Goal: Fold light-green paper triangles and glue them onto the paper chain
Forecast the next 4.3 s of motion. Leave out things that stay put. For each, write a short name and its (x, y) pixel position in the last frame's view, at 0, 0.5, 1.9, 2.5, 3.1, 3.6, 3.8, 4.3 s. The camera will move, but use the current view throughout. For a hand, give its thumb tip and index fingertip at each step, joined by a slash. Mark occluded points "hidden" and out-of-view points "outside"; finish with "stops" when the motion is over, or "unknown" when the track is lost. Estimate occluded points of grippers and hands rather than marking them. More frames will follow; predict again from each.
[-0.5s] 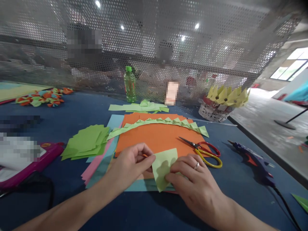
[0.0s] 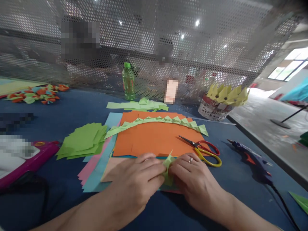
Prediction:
light-green paper square: (168, 169) (165, 166) (164, 164) stops
left hand: (152, 175)/(166, 183) (146, 176)/(163, 182) (151, 181)/(162, 187) (157, 183)/(164, 185) (159, 181)/(161, 186) (156, 182)/(163, 184) (155, 187)/(172, 182) (158, 189)/(174, 179)
right hand: (177, 172)/(173, 181) (176, 175)/(175, 182) (170, 172)/(175, 174) (170, 172)/(175, 174) (174, 176)/(175, 171) (185, 174)/(178, 169) stops

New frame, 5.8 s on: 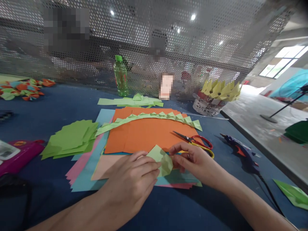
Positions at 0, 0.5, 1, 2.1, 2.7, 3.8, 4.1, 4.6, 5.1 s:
left hand: (157, 175)/(165, 177) (154, 173)/(164, 175) (151, 177)/(164, 174) (149, 188)/(161, 189) (143, 188)/(160, 186) (145, 192)/(163, 183) (143, 190)/(162, 185) (143, 193)/(159, 191) (143, 190)/(157, 188)
right hand: (173, 158)/(169, 155) (177, 163)/(165, 164) (172, 178)/(166, 177) (168, 166)/(171, 171) (169, 167)/(172, 172) (164, 169)/(171, 165) (169, 168)/(174, 164) (174, 166)/(175, 163) (173, 154)/(169, 149)

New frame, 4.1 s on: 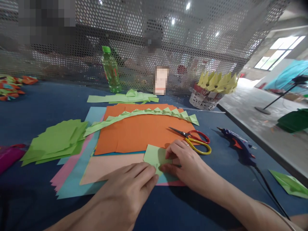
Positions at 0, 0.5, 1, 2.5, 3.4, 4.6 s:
left hand: (137, 192)/(158, 184) (137, 195)/(154, 191) (137, 192)/(153, 188) (141, 181)/(161, 173) (141, 184)/(161, 177) (140, 187)/(162, 178)
right hand: (165, 165)/(170, 161) (171, 163)/(172, 161) (169, 151)/(165, 146) (173, 168)/(169, 175) (169, 165)/(173, 170) (168, 164)/(174, 170)

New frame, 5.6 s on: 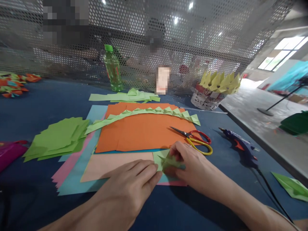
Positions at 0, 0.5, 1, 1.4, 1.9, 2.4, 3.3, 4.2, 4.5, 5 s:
light-green paper square: (163, 162) (164, 162) (166, 162) (166, 163) (168, 166) (169, 178) (165, 169) (165, 170) (163, 169) (162, 167)
left hand: (141, 187)/(162, 177) (141, 188)/(162, 177) (144, 188)/(161, 179) (143, 188)/(161, 181) (143, 185)/(160, 180) (142, 182)/(160, 178) (139, 182)/(160, 175) (142, 180)/(161, 177) (141, 182)/(160, 178) (143, 190)/(162, 183)
right hand: (173, 168)/(175, 160) (169, 171)/(175, 158) (178, 156)/(177, 145) (174, 153)/(171, 143) (171, 153)/(165, 152) (173, 161)/(169, 154) (175, 155)/(168, 149) (177, 180)/(163, 171) (172, 186)/(171, 179) (169, 169)/(174, 170)

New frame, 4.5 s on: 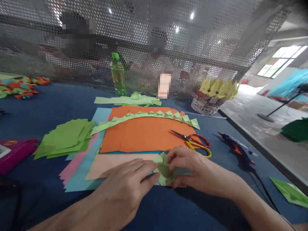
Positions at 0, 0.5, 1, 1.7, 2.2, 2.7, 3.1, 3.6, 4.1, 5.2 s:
left hand: (143, 181)/(161, 179) (144, 189)/(163, 184) (145, 194)/(163, 189) (143, 190)/(166, 181) (147, 192)/(167, 185) (154, 191)/(168, 184) (156, 193)/(168, 187) (154, 195)/(165, 190) (147, 193)/(165, 190) (149, 188)/(162, 186)
right hand: (172, 186)/(172, 179) (169, 170)/(174, 172) (170, 169)/(175, 172) (171, 170)/(175, 172) (172, 170)/(175, 172) (172, 175)/(174, 169) (178, 171)/(177, 166) (182, 168)/(178, 167) (172, 160)/(171, 158) (176, 171)/(168, 175)

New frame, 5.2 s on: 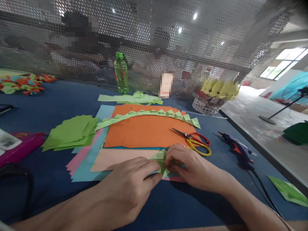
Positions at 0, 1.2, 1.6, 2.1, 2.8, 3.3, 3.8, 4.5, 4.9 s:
left hand: (151, 181)/(163, 180) (149, 190)/(162, 181) (147, 177)/(160, 173) (146, 179)/(159, 176) (149, 182)/(161, 174) (166, 193)/(161, 174) (165, 196)/(160, 173) (164, 191)/(157, 174) (167, 190)/(164, 174)
right hand: (176, 166)/(169, 170) (174, 170)/(166, 174) (172, 168)/(165, 169) (174, 168)/(167, 175) (172, 169)/(168, 179) (180, 174)/(168, 180) (178, 175)/(174, 180) (183, 164)/(167, 163) (174, 167)/(169, 172)

